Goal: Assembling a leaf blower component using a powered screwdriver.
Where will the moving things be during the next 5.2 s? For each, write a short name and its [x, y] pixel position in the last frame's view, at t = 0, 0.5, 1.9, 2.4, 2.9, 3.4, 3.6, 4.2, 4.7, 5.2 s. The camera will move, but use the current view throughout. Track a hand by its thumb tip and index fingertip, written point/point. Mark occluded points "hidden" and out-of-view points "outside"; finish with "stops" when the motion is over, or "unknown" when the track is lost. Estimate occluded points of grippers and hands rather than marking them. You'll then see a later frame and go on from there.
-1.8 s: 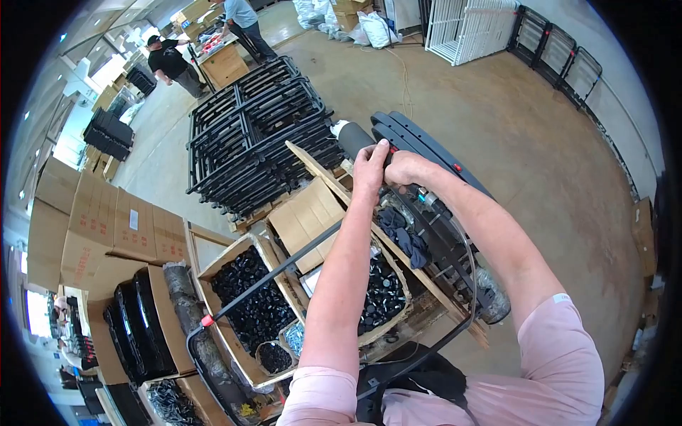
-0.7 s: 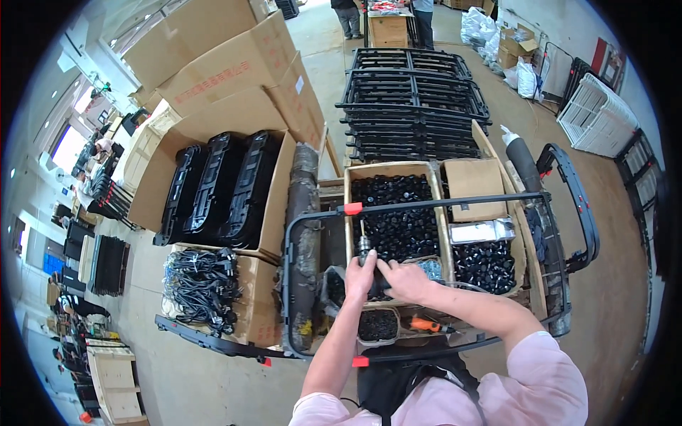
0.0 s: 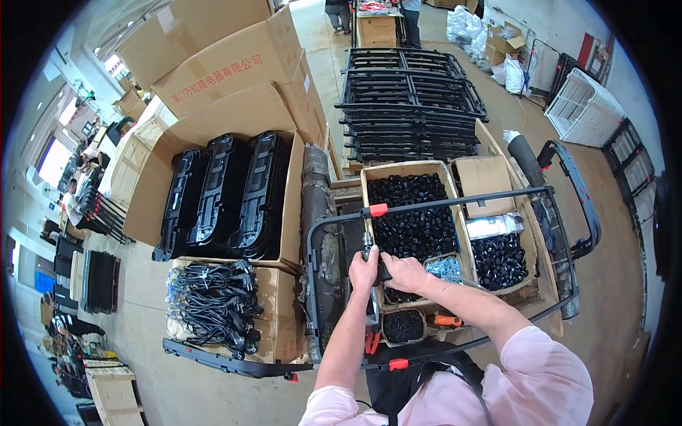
black pneumatic screwdriver: [371, 256] [371, 252] [378, 257] [382, 253] [383, 250] [383, 247] [383, 246] [383, 247] [383, 252] [399, 301]
left hand: [374, 247]/[367, 258] [377, 248]/[363, 257] [387, 256]/[369, 262] [390, 251]/[373, 258] [392, 248]/[373, 253] unknown
right hand: [387, 284]/[387, 258] [386, 278]/[387, 248] [395, 287]/[396, 266] [399, 283]/[402, 261] [399, 280]/[401, 253] [399, 276]/[400, 248] [400, 275]/[400, 248] [402, 277]/[399, 258] [401, 281]/[398, 262] [418, 337]/[418, 312]

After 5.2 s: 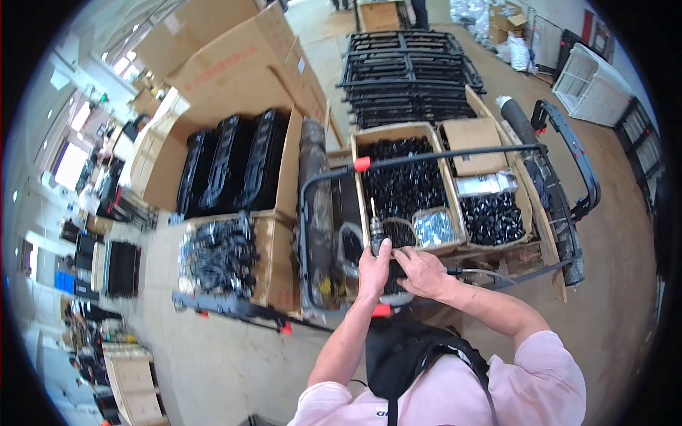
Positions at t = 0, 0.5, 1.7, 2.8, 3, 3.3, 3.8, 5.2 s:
black pneumatic screwdriver: [379, 244] [376, 360] [372, 342] [375, 349] [382, 348] stops
left hand: [387, 241]/[383, 249] [382, 350]/[380, 354] [381, 332]/[375, 334] [381, 338]/[376, 342] [387, 338]/[382, 341] [389, 336]/[385, 341] [389, 331]/[383, 335] [392, 335]/[387, 335]
right hand: [400, 282]/[396, 254] [400, 374]/[390, 353] [390, 362]/[389, 335] [390, 367]/[389, 354] [396, 367]/[397, 350] [399, 366]/[399, 347] [399, 361]/[401, 343] [402, 363]/[398, 350]

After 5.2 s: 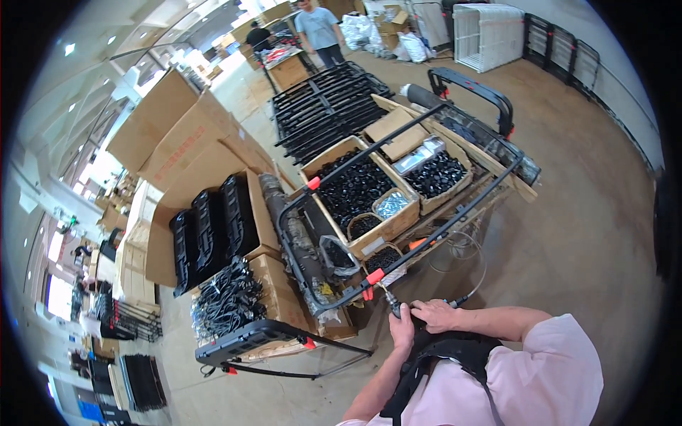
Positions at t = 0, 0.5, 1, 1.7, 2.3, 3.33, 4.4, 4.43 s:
black pneumatic screwdriver: [397, 309] [455, 272] [479, 198] [486, 193] stops
black threaded knob: hidden hidden hidden hidden [427, 137] [440, 109] stops
black threaded knob: hidden hidden hidden hidden hidden [504, 169] [522, 168] [522, 167]
left hand: [404, 305]/[402, 312] [439, 279]/[437, 278] [435, 202]/[429, 199] [434, 211]/[432, 207] [429, 136]/[426, 137] [437, 108]/[440, 103] stops
right hand: [425, 324]/[416, 314] [465, 293]/[463, 273] [486, 215]/[488, 201] [481, 183]/[481, 185] [453, 191]/[451, 188] [503, 172]/[502, 168] [524, 173]/[523, 166] [524, 172]/[522, 165]

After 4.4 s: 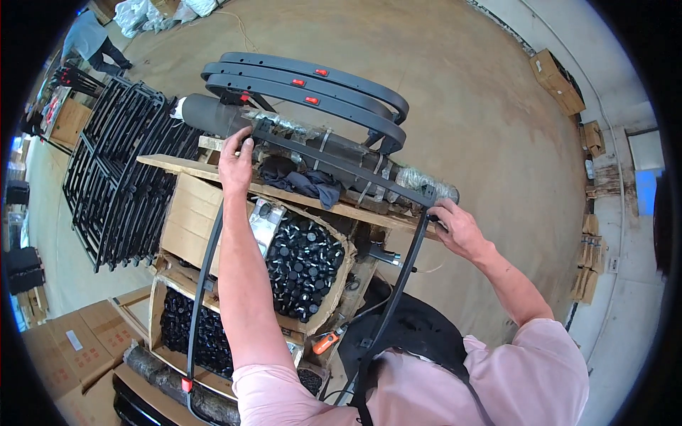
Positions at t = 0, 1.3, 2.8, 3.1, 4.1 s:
right hand: [439, 227]/[434, 213] [433, 223]/[443, 212] [451, 219]/[451, 212] [457, 215]/[457, 210] [450, 218]/[450, 212]

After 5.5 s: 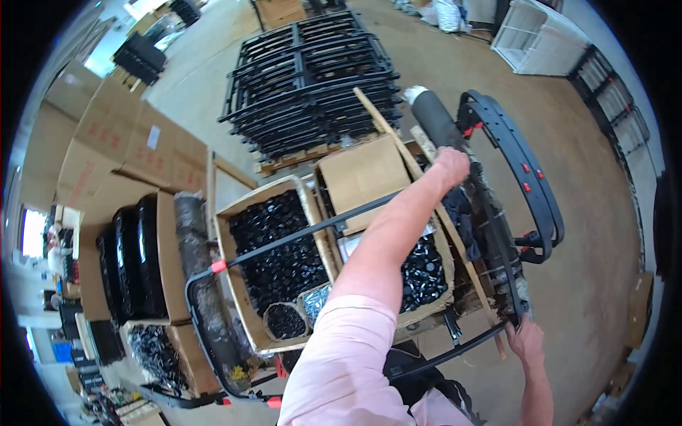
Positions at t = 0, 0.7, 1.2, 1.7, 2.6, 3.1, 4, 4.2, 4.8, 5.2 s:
black power cord with colored wire ends: hidden hidden [153, 358] [155, 375] [206, 400] [346, 402] outside outside outside outside
left hand: [468, 174]/[457, 167] [261, 277]/[259, 275] [148, 357]/[149, 359] [158, 377]/[155, 388] [203, 406]/[220, 401] [340, 419]/[350, 425] outside outside outside outside
right hand: [514, 319]/[522, 326] [528, 308]/[538, 310] [525, 303]/[534, 303] [488, 309]/[498, 309] [308, 372]/[310, 365] [381, 288]/[370, 310] outside outside outside outside

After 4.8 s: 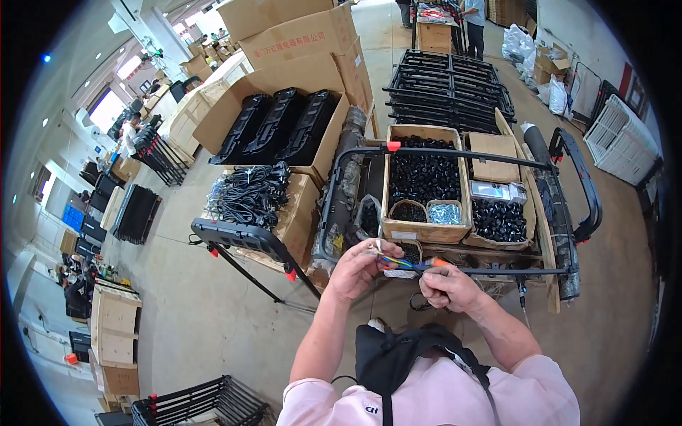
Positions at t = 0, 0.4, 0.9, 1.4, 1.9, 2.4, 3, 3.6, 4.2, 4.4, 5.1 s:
black power cord with colored wire ends: [422, 269] [406, 275] [399, 288] [395, 300] [392, 314] [365, 303] [351, 301] [350, 300] stops
left hand: [375, 249]/[392, 248] [369, 256]/[376, 252] [354, 268]/[370, 269] [373, 293]/[382, 289] [374, 313]/[384, 310] [354, 297]/[357, 297] [342, 294]/[346, 288] [344, 290]/[349, 289] [347, 278]/[350, 279] stops
right hand: [427, 277]/[432, 297] [411, 276]/[419, 295] [406, 289]/[415, 305] [395, 300]/[391, 296] [390, 297]/[388, 308] [365, 295]/[365, 298] [351, 292]/[352, 300] stops

